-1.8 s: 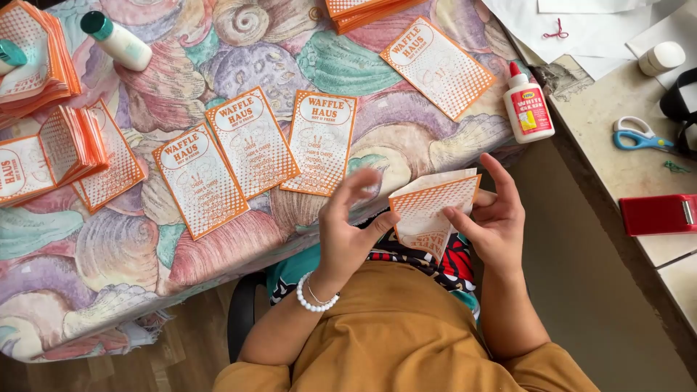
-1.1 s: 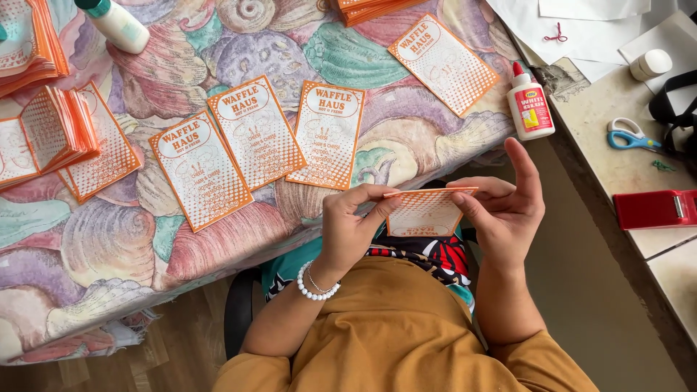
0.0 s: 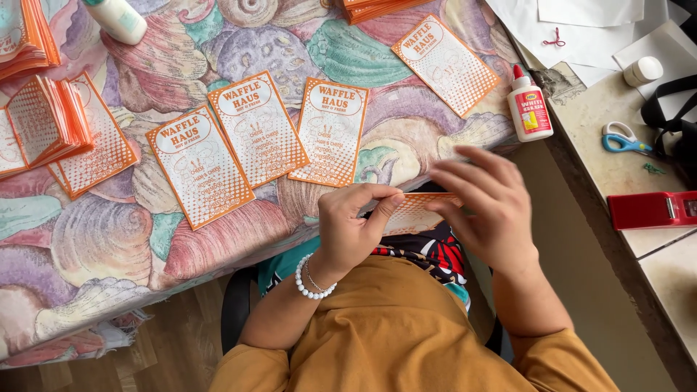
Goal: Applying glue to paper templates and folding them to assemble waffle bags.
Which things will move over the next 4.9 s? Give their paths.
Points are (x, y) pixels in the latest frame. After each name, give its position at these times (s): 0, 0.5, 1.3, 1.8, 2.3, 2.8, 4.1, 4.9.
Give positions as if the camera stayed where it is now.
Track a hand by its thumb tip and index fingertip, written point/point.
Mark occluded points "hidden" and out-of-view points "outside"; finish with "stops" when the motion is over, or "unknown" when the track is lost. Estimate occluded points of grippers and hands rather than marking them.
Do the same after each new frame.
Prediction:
orange and white paper waffle bag: (415, 212) (418, 210) (377, 194) (397, 180) (399, 177) (408, 179) (417, 155) (419, 144)
left hand: (398, 191)/(399, 196) (395, 188)/(395, 194) (363, 167)/(355, 140) (347, 167)/(338, 153) (344, 169)/(343, 159) (353, 169)/(352, 161) (407, 186)/(398, 153) (412, 187)/(396, 151)
right hand: (424, 201)/(430, 174) (444, 173)/(447, 174) (404, 193)/(385, 134) (442, 157)/(470, 114) (457, 149)/(483, 120) (466, 149)/(487, 126) (455, 122)/(454, 113) (452, 137)/(449, 114)

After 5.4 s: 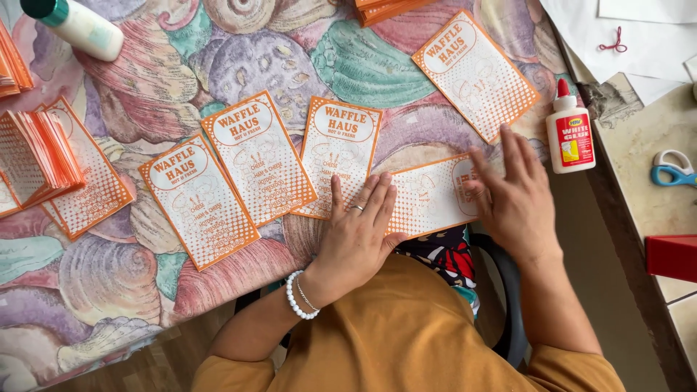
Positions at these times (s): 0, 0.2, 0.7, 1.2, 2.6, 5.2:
orange and white paper waffle bag: (429, 196) (425, 196) (429, 197) (439, 203) (486, 92) (486, 92)
orange and white paper waffle bag: (338, 156) (338, 156) (338, 156) (338, 156) (391, 139) (420, 147)
left hand: (412, 238)/(397, 188) (413, 236)/(396, 187) (411, 237)/(395, 189) (430, 251)/(406, 204) (391, 176)/(377, 127) (432, 218)/(436, 185)
right hand: (465, 181)/(468, 148) (396, 211)/(394, 173) (464, 180)/(462, 152) (460, 236)/(503, 211) (448, 182)/(459, 149) unknown

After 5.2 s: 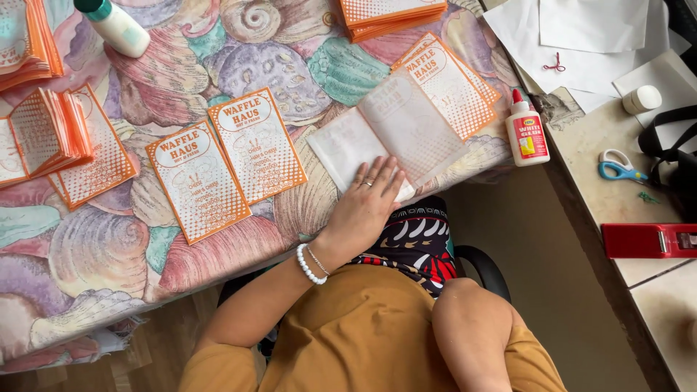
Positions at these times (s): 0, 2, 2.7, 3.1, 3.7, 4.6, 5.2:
orange and white paper waffle bag: (387, 139) (361, 142) stops
white glue bottle with red tip: (527, 134) (475, 207) (394, 189) (398, 189) (383, 197) (412, 180) (427, 178)
left hand: (398, 203)/(402, 174) (348, 238)/(342, 203) (351, 241)/(344, 204) stops

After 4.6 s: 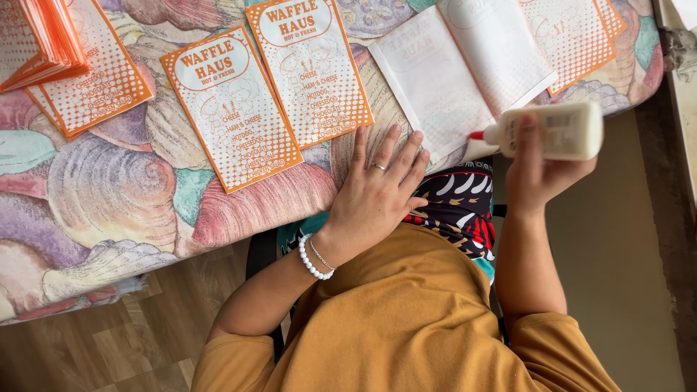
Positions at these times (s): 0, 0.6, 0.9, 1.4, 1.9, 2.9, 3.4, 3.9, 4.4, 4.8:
orange and white paper waffle bag: (462, 71) (463, 70) (463, 70) (478, 68) (450, 79) (428, 40) stops
white glue bottle with red tip: (547, 132) (562, 133) (567, 131) (660, 158) (633, 182) (589, 158) (495, 133) (473, 137) (500, 125) (522, 118)
left hand: (428, 202)/(428, 153) (427, 201)/(428, 153) (428, 202)/(428, 152) (421, 138)/(439, 121) (429, 105)/(440, 93) (417, 125)/(424, 105) (408, 129)/(410, 120) (407, 122)/(407, 117) (398, 115)/(396, 123) (401, 116)/(398, 123)
right hand: (531, 116)/(554, 112) (555, 112)/(571, 113) (562, 110)/(575, 112) (671, 145)/(662, 133) (653, 174)/(646, 163) (587, 148)/(600, 133) (462, 122)/(491, 106) (447, 123)/(478, 106) (474, 107)/(501, 105) (496, 98)/(526, 97)

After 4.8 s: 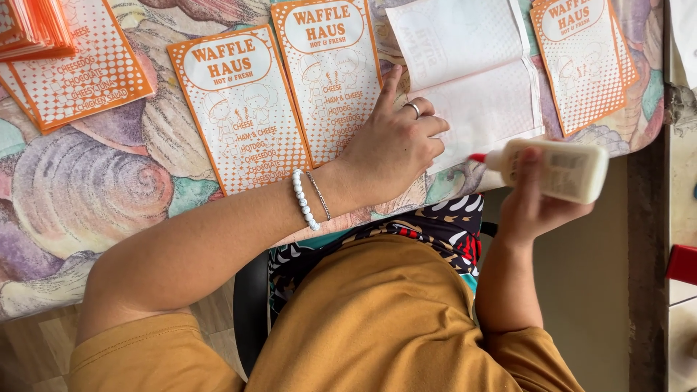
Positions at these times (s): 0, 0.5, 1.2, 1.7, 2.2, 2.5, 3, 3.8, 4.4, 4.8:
orange and white paper waffle bag: (466, 76) (463, 76) (467, 77) (465, 77) (465, 76) (464, 76) (467, 77) (475, 76) (571, 145) (514, 135)
white glue bottle with red tip: (550, 169) (570, 163) (559, 167) (581, 164) (590, 161) (606, 160) (674, 165) (645, 141) stops
left hand: (429, 150)/(425, 156) (428, 161)/(428, 154) (431, 162)/(433, 154) (429, 162)/(434, 154) (430, 162)/(435, 153) (432, 160)/(438, 151) (438, 159)/(444, 152) (440, 86)/outside (553, 162)/(572, 83) (510, 101)/(527, 66)
right hand: (530, 149)/(558, 150) (557, 143)/(580, 148) (552, 146)/(575, 152) (574, 143)/(609, 149) (584, 140)/(624, 148) (605, 138)/(643, 146) outside/(665, 153) (624, 184)/(655, 183) (536, 192)/(567, 188) (508, 198)/(535, 190)

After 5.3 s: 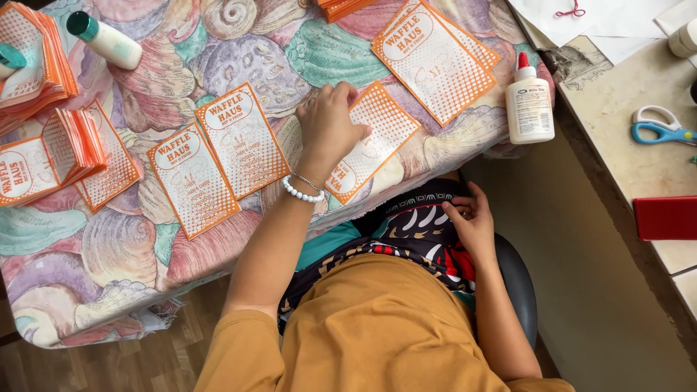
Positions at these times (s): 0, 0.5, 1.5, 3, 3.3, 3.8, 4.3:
orange and white paper waffle bag: (372, 139) (397, 201) (397, 209) (386, 218) (379, 227) (376, 225) (349, 213)
left hand: (367, 132)/(354, 99) (371, 189)/(361, 185) (345, 188)/(347, 185) (349, 214)/(346, 209) (338, 219)/(337, 212) (334, 214)/(334, 211) (359, 225)/(344, 173)
right hand: (445, 204)/(471, 185) (436, 184)/(524, 121) (449, 183)/(513, 136) (422, 186)/(481, 133) (408, 186)/(459, 135) (406, 181)/(451, 134) (358, 199)/(372, 149)

